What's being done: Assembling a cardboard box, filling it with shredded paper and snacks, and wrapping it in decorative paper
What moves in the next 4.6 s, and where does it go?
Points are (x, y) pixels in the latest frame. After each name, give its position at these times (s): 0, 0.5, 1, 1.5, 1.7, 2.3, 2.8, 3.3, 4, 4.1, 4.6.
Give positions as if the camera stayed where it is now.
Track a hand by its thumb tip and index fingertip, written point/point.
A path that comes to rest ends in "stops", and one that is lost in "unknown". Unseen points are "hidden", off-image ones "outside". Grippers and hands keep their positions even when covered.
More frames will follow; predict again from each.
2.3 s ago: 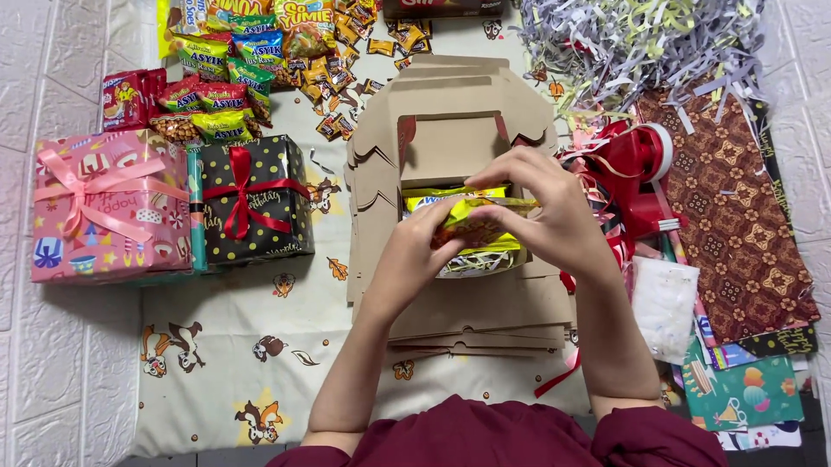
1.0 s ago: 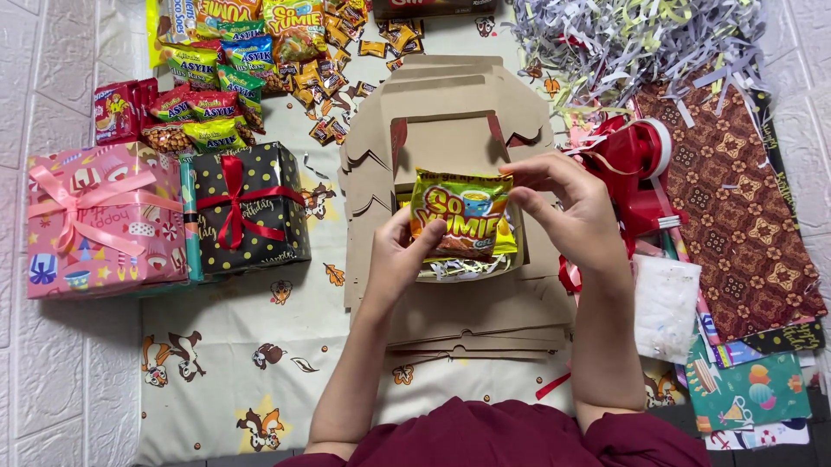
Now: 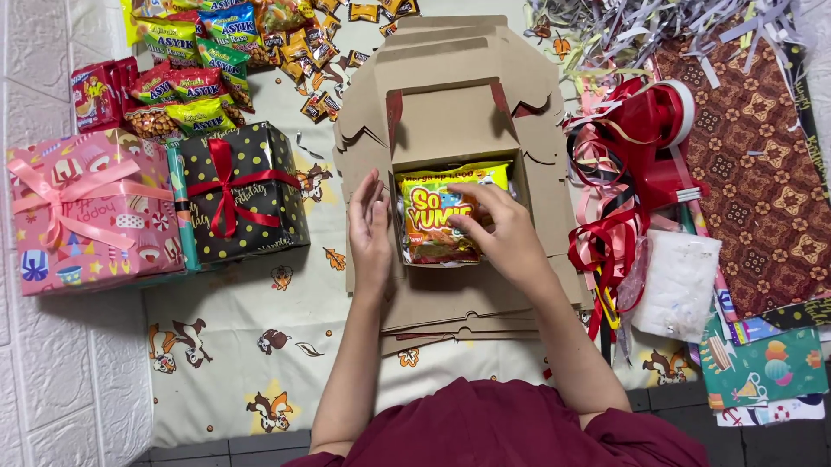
left hand: (380, 201)/(372, 175) (395, 203)/(385, 170) (397, 209)/(388, 171) (398, 213)/(388, 171) (399, 215)/(389, 173) (398, 216)/(383, 174) (427, 224)/(445, 199) (440, 225)/(447, 191) (417, 168)/(423, 171) (406, 140)/(419, 164) (439, 145)/(445, 154)
right hand: (451, 216)/(450, 185) (425, 250)/(414, 198) (423, 254)/(410, 196) (429, 247)/(424, 192) (440, 243)/(441, 185) (550, 197)/(549, 168) (454, 231)/(453, 190) (448, 226)/(452, 183) (472, 215)/(453, 174) (494, 191)/(476, 155) outside

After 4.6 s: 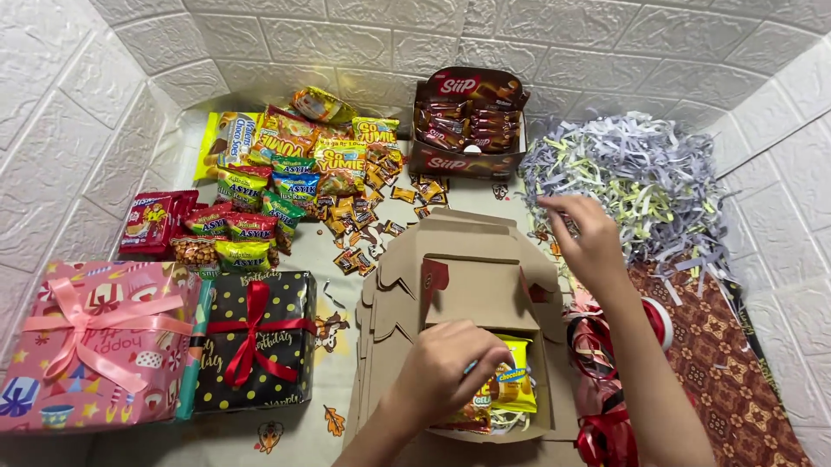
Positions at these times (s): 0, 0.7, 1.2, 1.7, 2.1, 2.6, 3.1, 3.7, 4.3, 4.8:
brown Siip snack bar: hidden (441, 127) (538, 233) (531, 380) (521, 386) (517, 389) (512, 386) (504, 390) stops
left hand: (503, 352)/(500, 355) (486, 339)/(483, 337) (491, 368)/(495, 354) (475, 407)/(480, 391) (485, 416)/(492, 385) (484, 416)/(491, 384) (486, 416)/(489, 382) (441, 344)/(456, 334) (368, 338)/(383, 331) (336, 350)/(350, 342)
right hand: (549, 215)/(541, 200) (445, 132)/(447, 133) (552, 251)/(558, 230) (552, 388)/(549, 374) (539, 397)/(542, 381) (532, 397)/(544, 378) (523, 403)/(530, 379) (520, 385)/(520, 366) (379, 233)/(367, 224) (276, 221)/(294, 213)

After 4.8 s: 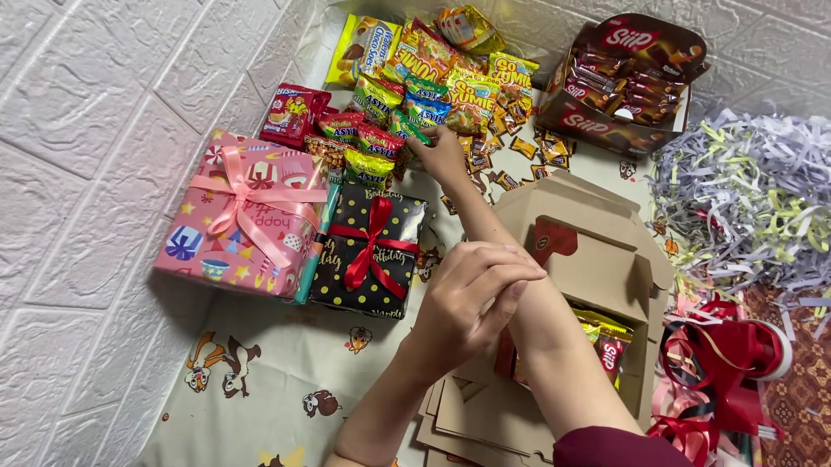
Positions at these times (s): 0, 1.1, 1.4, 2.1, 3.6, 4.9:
brown Siip snack bar: (609, 359) (603, 380) (604, 382) (594, 372) (619, 330) (603, 330)
green Asyik snack packet: (408, 132) (747, 374) (740, 380) (628, 380) (611, 383) (611, 383)
left hand: (528, 280)/(541, 276) (609, 361)/(635, 328) (610, 378)/(639, 330) (606, 383)/(626, 333) (592, 353)/(585, 319) (587, 353)/(583, 320)
right hand: (405, 141)/(418, 137) (793, 399)/(810, 375) (786, 407)/(798, 388) (664, 374)/(655, 355) (655, 337)/(646, 321) (630, 345)/(626, 331)

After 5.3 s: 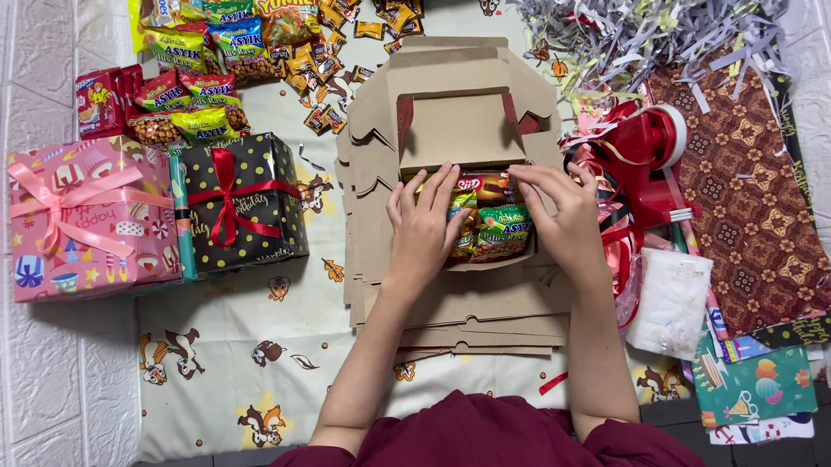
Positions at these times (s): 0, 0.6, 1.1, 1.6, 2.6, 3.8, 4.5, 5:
red Biskuat packet: (130, 91) (130, 91) (130, 91) (133, 93) (306, 16) (566, 183) (518, 192) (497, 212)
left hand: (470, 210)/(455, 171) (344, 151)/(356, 152) (215, 168)/(240, 182) (242, 167)/(252, 195) (270, 240)/(293, 262) (461, 235)/(459, 213) (502, 257)/(499, 238) (501, 249)/(497, 227)
right hand: (521, 184)/(507, 174) (485, 203)/(473, 184) (119, 80)/(83, 73) (117, 101)/(106, 91) (336, 40)/(313, 36) (564, 202)/(646, 144) (523, 204)/(532, 153) (509, 210)/(499, 204)

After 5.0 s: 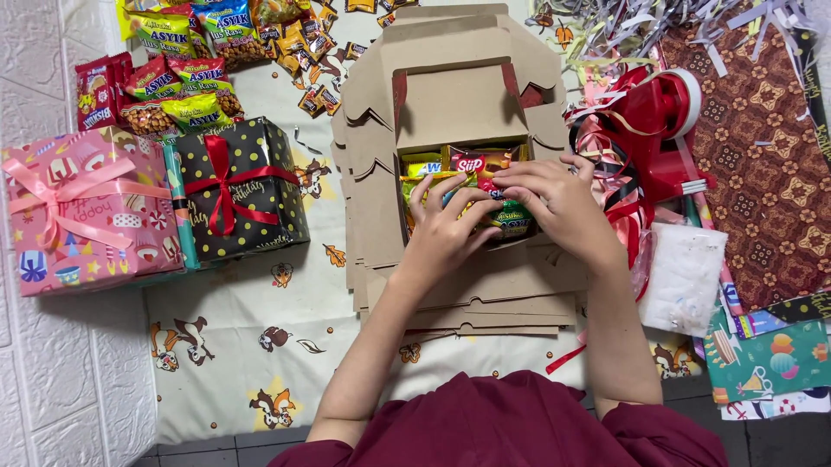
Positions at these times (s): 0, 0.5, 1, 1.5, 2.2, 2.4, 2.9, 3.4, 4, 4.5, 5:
handful of gold-wrapped candies: hidden hidden hidden hidden (302, 40) (313, 50) (326, 18) (356, 147) (440, 198) (454, 217) (437, 213)
left hand: (500, 228)/(495, 205) (452, 204)/(452, 178) (448, 204)/(450, 176) (441, 210)/(442, 180) (252, 102)/(267, 103) (233, 103)/(250, 101) (221, 105)/(239, 99) (324, 132)/(380, 122) (419, 172)/(448, 153) (428, 187)/(467, 161) (414, 181)/(450, 152)
right hand: (507, 187)/(496, 181) (515, 214)/(509, 182) (479, 209)/(473, 182) (483, 210)/(478, 180) (272, 67)/(297, 24) (288, 46)/(293, 28) (302, 12)/(314, 16) (347, 157)/(355, 146) (506, 223)/(499, 187) (482, 272)/(492, 196) (516, 171)/(512, 154)

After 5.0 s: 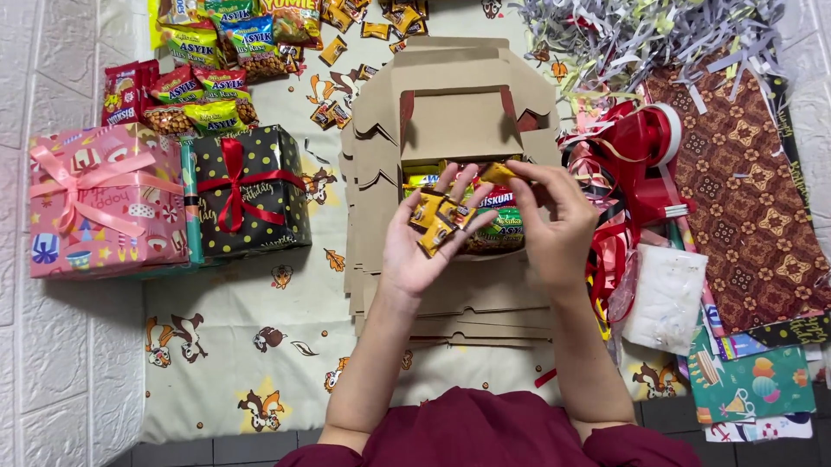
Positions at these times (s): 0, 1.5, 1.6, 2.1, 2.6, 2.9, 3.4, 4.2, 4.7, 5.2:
handful of gold-wrapped candies: (438, 219) (416, 235) (398, 232) (378, 229) (424, 234) (411, 220) (406, 230) (394, 224) stops
left hand: (418, 189)/(453, 163) (397, 206)/(424, 178) (379, 204)/(403, 175) (359, 202)/(378, 173) (409, 205)/(435, 178) (392, 198)/(413, 170) (386, 209)/(406, 183) (385, 202)/(408, 179) (377, 200)/(398, 179) (384, 201)/(405, 180)
right hand: (513, 179)/(510, 163) (461, 216)/(465, 209) (471, 217)/(471, 210) (440, 250)/(439, 251) (432, 253)/(426, 222) (475, 232)/(474, 226) (464, 242)/(473, 240) (477, 236)/(475, 208) (476, 250)/(470, 245) (468, 250)/(464, 248)

